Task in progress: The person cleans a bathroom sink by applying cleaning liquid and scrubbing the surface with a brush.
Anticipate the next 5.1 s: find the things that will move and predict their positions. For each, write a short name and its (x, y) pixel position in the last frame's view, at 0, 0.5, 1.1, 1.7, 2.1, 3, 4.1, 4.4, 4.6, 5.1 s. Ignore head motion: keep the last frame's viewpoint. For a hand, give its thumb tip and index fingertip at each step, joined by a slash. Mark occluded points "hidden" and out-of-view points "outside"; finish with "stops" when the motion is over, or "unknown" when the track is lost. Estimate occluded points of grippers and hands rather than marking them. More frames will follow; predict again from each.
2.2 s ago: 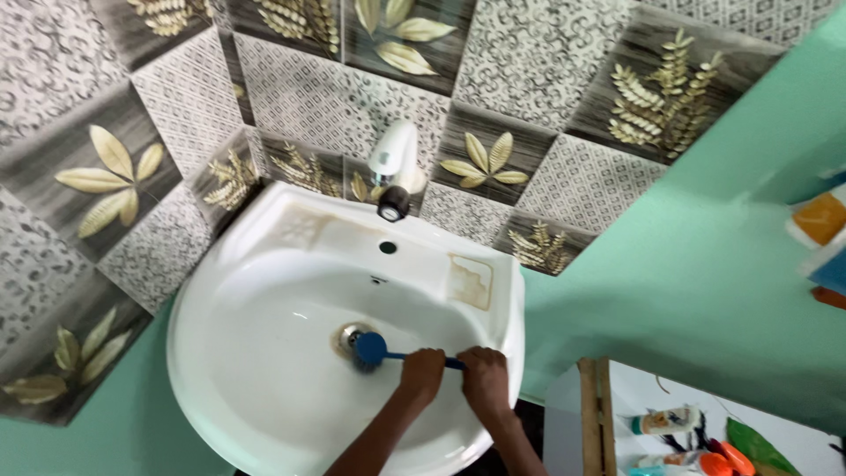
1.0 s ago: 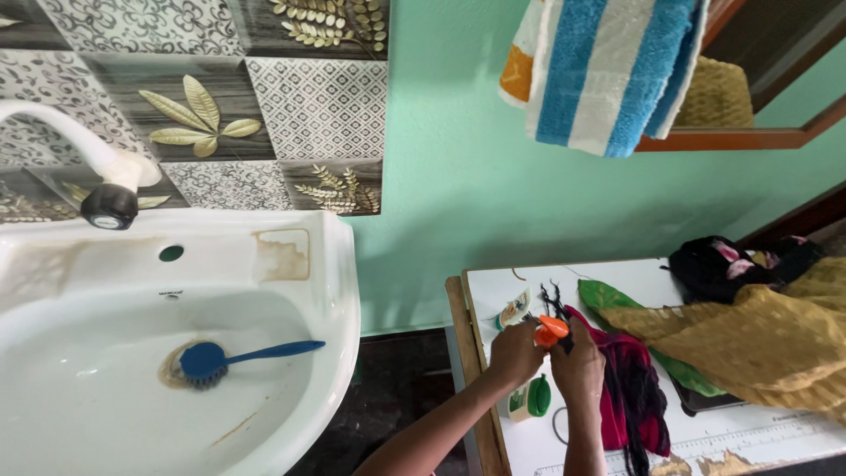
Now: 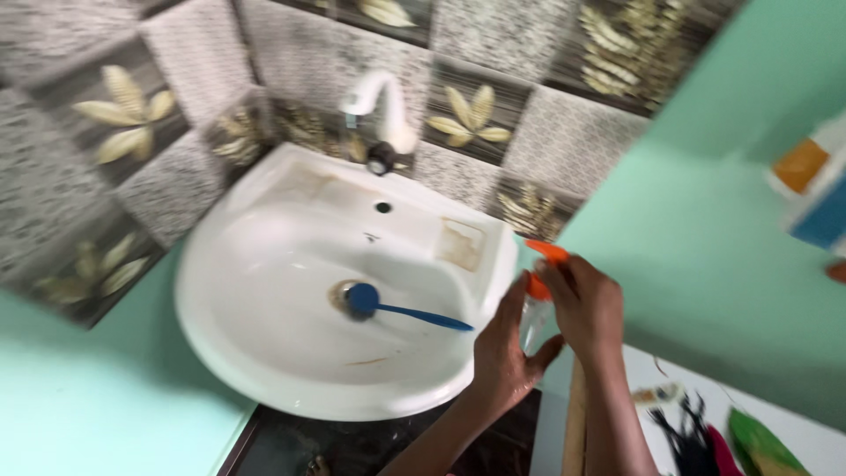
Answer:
spray bottle with orange nozzle: (535, 301) (382, 283) (313, 244) (360, 208) (369, 267) (505, 285) (685, 430) (688, 438) stops
left hand: (560, 340)/(521, 278) (397, 266)/(370, 264) (327, 232)/(318, 227) (369, 204)/(369, 192) (392, 248)/(381, 245) (527, 283)/(497, 268) (659, 442)/(658, 424) (659, 446)/(662, 438) (656, 445)/(667, 432) (564, 331)/(566, 320)
right hand: (544, 267)/(556, 278) (335, 267)/(321, 213) (289, 247)/(257, 209) (339, 196)/(330, 154) (352, 277)/(304, 240) (465, 278)/(479, 199) (669, 445)/(705, 421) (670, 456)/(711, 434) (674, 459)/(721, 434) (607, 347)/(612, 330)

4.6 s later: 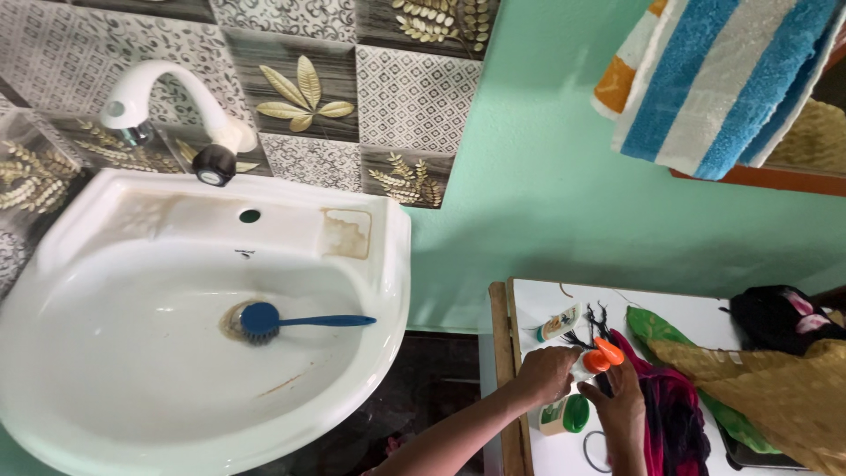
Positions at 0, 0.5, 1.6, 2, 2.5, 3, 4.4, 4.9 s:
blue scrub brush: (301, 321) (301, 321) (289, 314) (271, 329) (220, 295) (266, 326) (277, 352) (244, 354)
spray bottle with orange nozzle: (583, 365) (568, 375) hidden hidden hidden hidden hidden hidden
left hand: (566, 375)/(573, 361) (460, 299)/(462, 287) (336, 331)/(333, 323) (326, 345)/(325, 340) (297, 313)/(293, 309) (319, 321)/(316, 317) (323, 346)/(316, 339) (288, 352)/(288, 335)
right hand: (580, 385)/(614, 350) (491, 309)/(490, 293) (333, 321)/(321, 303) (311, 323)/(298, 316) (261, 303)/(248, 295) (310, 307)/(297, 297) (332, 327)/(328, 324) (276, 341)/(279, 341)

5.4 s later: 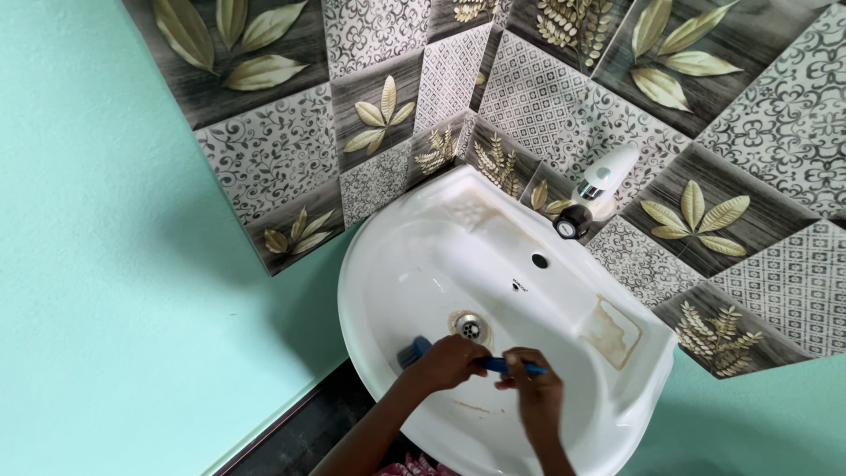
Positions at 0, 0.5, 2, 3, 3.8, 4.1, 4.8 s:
blue scrub brush: (476, 361) (513, 385) (484, 332) (576, 373) (544, 377) (540, 373) (555, 390)
left hand: (484, 370)/(483, 367) (514, 399)/(507, 394) (488, 343)/(496, 341) (575, 382)/(564, 370) (558, 386)/(541, 375) (554, 382)/(543, 372) (569, 398)/(555, 388)
right hand: (510, 357)/(506, 356) (549, 374)/(545, 375) (505, 358)/(500, 341) (587, 344)/(599, 341) (568, 350)/(575, 346) (578, 356)/(587, 351) (580, 364)/(595, 370)

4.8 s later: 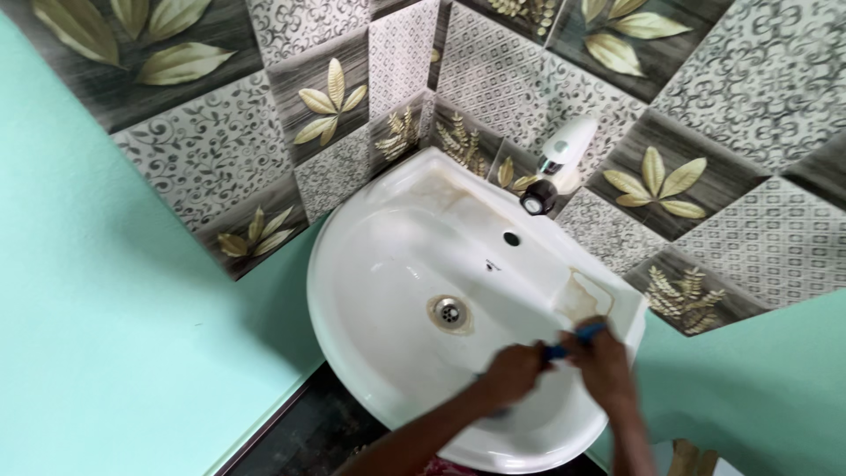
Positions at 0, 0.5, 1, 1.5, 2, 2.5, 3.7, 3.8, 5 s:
blue scrub brush: (539, 358) (419, 305) (417, 290) (414, 282) (464, 356) (484, 363) (505, 370) (472, 335) (500, 345)
left hand: (553, 364)/(539, 356) (417, 307)/(420, 307) (421, 296)/(423, 296) (430, 303)/(435, 291) (476, 368)/(480, 359) (507, 375)/(499, 364) (516, 382)/(517, 379) (488, 345)/(487, 343) (516, 351)/(500, 349)
right hand: (561, 331)/(576, 335) (447, 311)/(445, 317) (451, 303)/(443, 303) (435, 305)/(428, 301) (489, 366)/(484, 355) (514, 376)/(507, 365) (528, 402)/(520, 383) (492, 360)/(486, 347) (534, 345)/(524, 325)

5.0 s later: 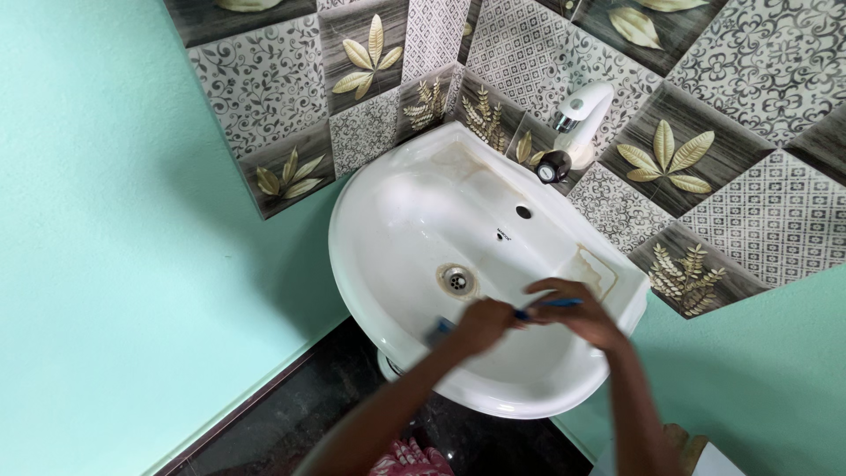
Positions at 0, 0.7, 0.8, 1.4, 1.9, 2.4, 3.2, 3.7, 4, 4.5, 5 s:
blue scrub brush: (505, 317) (460, 300) (499, 321) (461, 311) (434, 291) (409, 280) (425, 261) (432, 283) (444, 324) (449, 269) (545, 365)
left hand: (520, 326)/(504, 325) (482, 309)/(472, 308) (520, 330)/(502, 328) (481, 324)/(469, 318) (449, 308)/(442, 304) (419, 295)/(413, 302) (425, 275)/(428, 278) (440, 297)/(440, 301) (446, 345)/(447, 347) (452, 282)/(455, 285) (551, 382)/(546, 377)
right hand: (540, 316)/(530, 297) (499, 287)/(504, 296) (538, 303)/(542, 309) (510, 304)/(510, 311) (483, 300)/(481, 306) (451, 296)/(444, 304) (432, 270)/(430, 274) (433, 283)/(436, 286) (445, 322)/(446, 325) (452, 278)/(456, 270) (567, 386)/(567, 381)

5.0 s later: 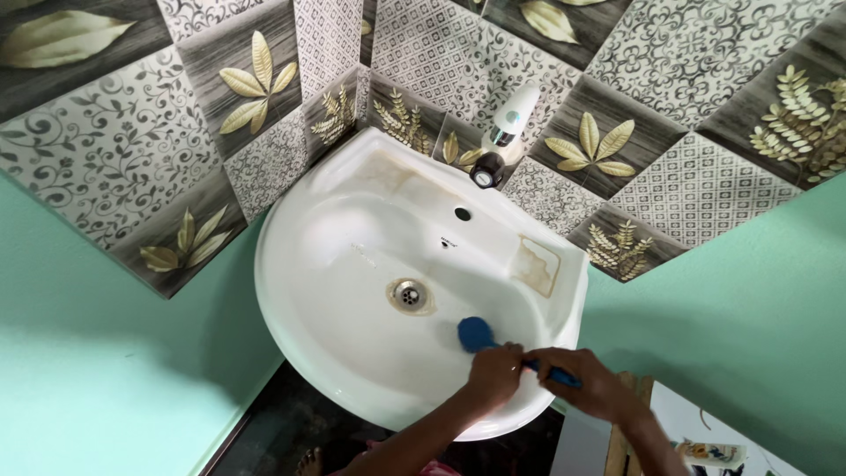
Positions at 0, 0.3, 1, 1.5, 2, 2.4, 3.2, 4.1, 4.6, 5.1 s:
blue scrub brush: (516, 357) (435, 314) (395, 262) (433, 289) (445, 290) (429, 311) (426, 328) (402, 311) (458, 346) (499, 358)
left hand: (522, 366)/(516, 361) (448, 325)/(442, 327) (392, 273)/(395, 259) (437, 298)/(433, 297) (446, 291)/(445, 289) (432, 321)/(430, 319) (423, 333)/(417, 332) (406, 317)/(399, 317) (463, 358)/(447, 355) (488, 366)/(493, 362)
right hand: (541, 381)/(541, 376) (466, 333)/(471, 329) (410, 288)/(412, 290) (453, 309)/(452, 303) (452, 307)/(455, 305) (448, 316)/(455, 316) (454, 320)/(455, 320) (418, 305)/(425, 308) (472, 331)/(480, 338) (513, 374)/(518, 370)

